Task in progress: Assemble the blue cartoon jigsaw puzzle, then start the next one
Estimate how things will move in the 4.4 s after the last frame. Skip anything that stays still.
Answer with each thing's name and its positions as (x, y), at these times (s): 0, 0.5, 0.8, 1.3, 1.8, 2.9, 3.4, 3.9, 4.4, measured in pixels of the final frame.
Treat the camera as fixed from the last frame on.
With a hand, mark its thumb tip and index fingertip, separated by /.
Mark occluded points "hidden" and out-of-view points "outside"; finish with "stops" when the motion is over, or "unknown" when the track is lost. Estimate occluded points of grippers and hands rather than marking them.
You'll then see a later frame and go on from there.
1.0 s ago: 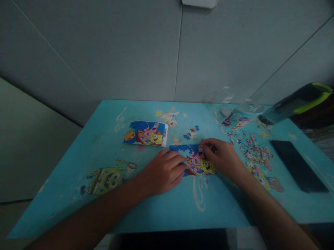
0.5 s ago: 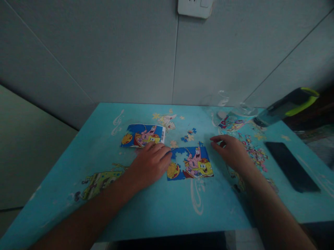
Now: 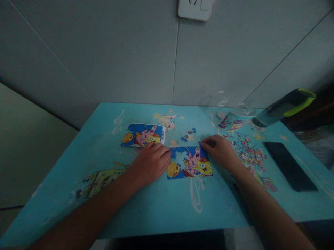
blue jigsaw piece with thin line: (200, 143) (197, 144) (191, 149) (188, 149) (188, 150) stops
right hand: (203, 144)/(203, 143) (200, 143)/(200, 144) (193, 152)/(191, 149) (192, 152)/(190, 152) (192, 153)/(189, 152) (192, 157)/(186, 155) (191, 157)/(190, 157) (195, 138)/(193, 136) (188, 138)/(186, 139)

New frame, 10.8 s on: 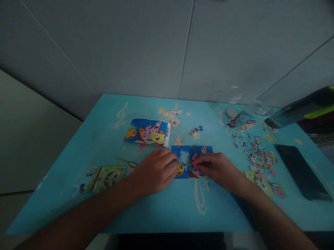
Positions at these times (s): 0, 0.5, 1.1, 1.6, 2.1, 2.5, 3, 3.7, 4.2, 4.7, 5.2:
blue jigsaw piece: (189, 164) (189, 165) (188, 166) (188, 166) (189, 165) (188, 165) (188, 165) (201, 145) (201, 130) (201, 131) (207, 137)
blue jigsaw piece: (200, 128) (200, 128) (200, 128) (200, 128) (200, 128) (200, 128) (200, 128) (200, 128) (200, 128) (200, 128) (206, 133)
right hand: (196, 167)/(192, 168) (196, 166)/(190, 165) (195, 168)/(190, 165) (194, 168)/(193, 166) (194, 166)/(193, 166) (193, 166)/(190, 166) (193, 167)/(191, 166) (204, 147)/(202, 145) (203, 129)/(204, 129) (203, 131)/(203, 131) (211, 134)/(209, 133)

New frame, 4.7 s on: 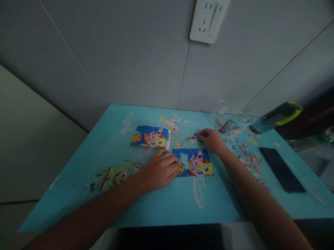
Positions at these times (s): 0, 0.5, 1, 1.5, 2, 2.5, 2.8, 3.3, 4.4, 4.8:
blue jigsaw piece: (197, 136) (202, 141) stops
red and white jigsaw piece: (193, 138) (193, 138) (192, 138) (193, 137) (187, 165) stops
right hand: (199, 136)/(199, 136) (205, 139)/(204, 138) (194, 139)/(192, 137) (195, 139)/(195, 137) (192, 164)/(189, 166) (191, 166)/(189, 169) (191, 166)/(189, 168) (191, 166)/(187, 167) (192, 165)/(190, 165) (192, 166)/(190, 166)

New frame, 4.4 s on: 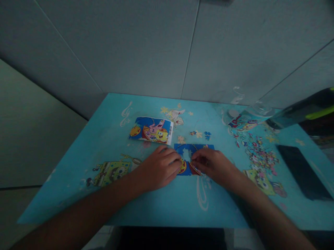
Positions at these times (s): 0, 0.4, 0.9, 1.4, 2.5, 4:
left hand: (179, 170)/(182, 166) (179, 171)/(184, 167) (184, 179)/(192, 170) (186, 181)/(193, 169) (188, 187)/(194, 168) (185, 186)/(191, 170)
right hand: (195, 163)/(193, 163) (195, 163)/(193, 164) (195, 163)/(194, 165) (199, 162)/(195, 165) (198, 165)/(195, 166) (197, 138)/(197, 141)

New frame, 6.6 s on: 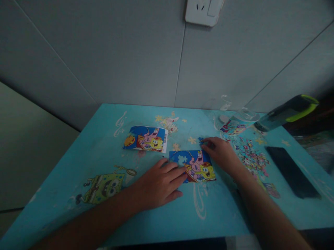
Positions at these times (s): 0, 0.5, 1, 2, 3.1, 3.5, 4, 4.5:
blue jigsaw piece: (201, 144) (201, 146) (193, 150) (192, 152) hidden hidden hidden hidden
blue jigsaw piece: (201, 139) (201, 139) (201, 139) (201, 139) (201, 140) (201, 140) (202, 139) (198, 147)
left hand: (183, 194)/(188, 177) (183, 194)/(188, 177) (182, 194)/(189, 177) (178, 176)/(178, 170) (173, 169)/(175, 164) (172, 169)/(174, 164) (173, 169)/(176, 164) (176, 177)/(180, 170)
right hand: (204, 146)/(203, 142) (204, 147)/(205, 145) (196, 152)/(193, 150) (195, 151)/(192, 151) (204, 142)/(202, 139) (204, 142)/(204, 141) (204, 142)/(201, 137) (199, 148)/(199, 146)

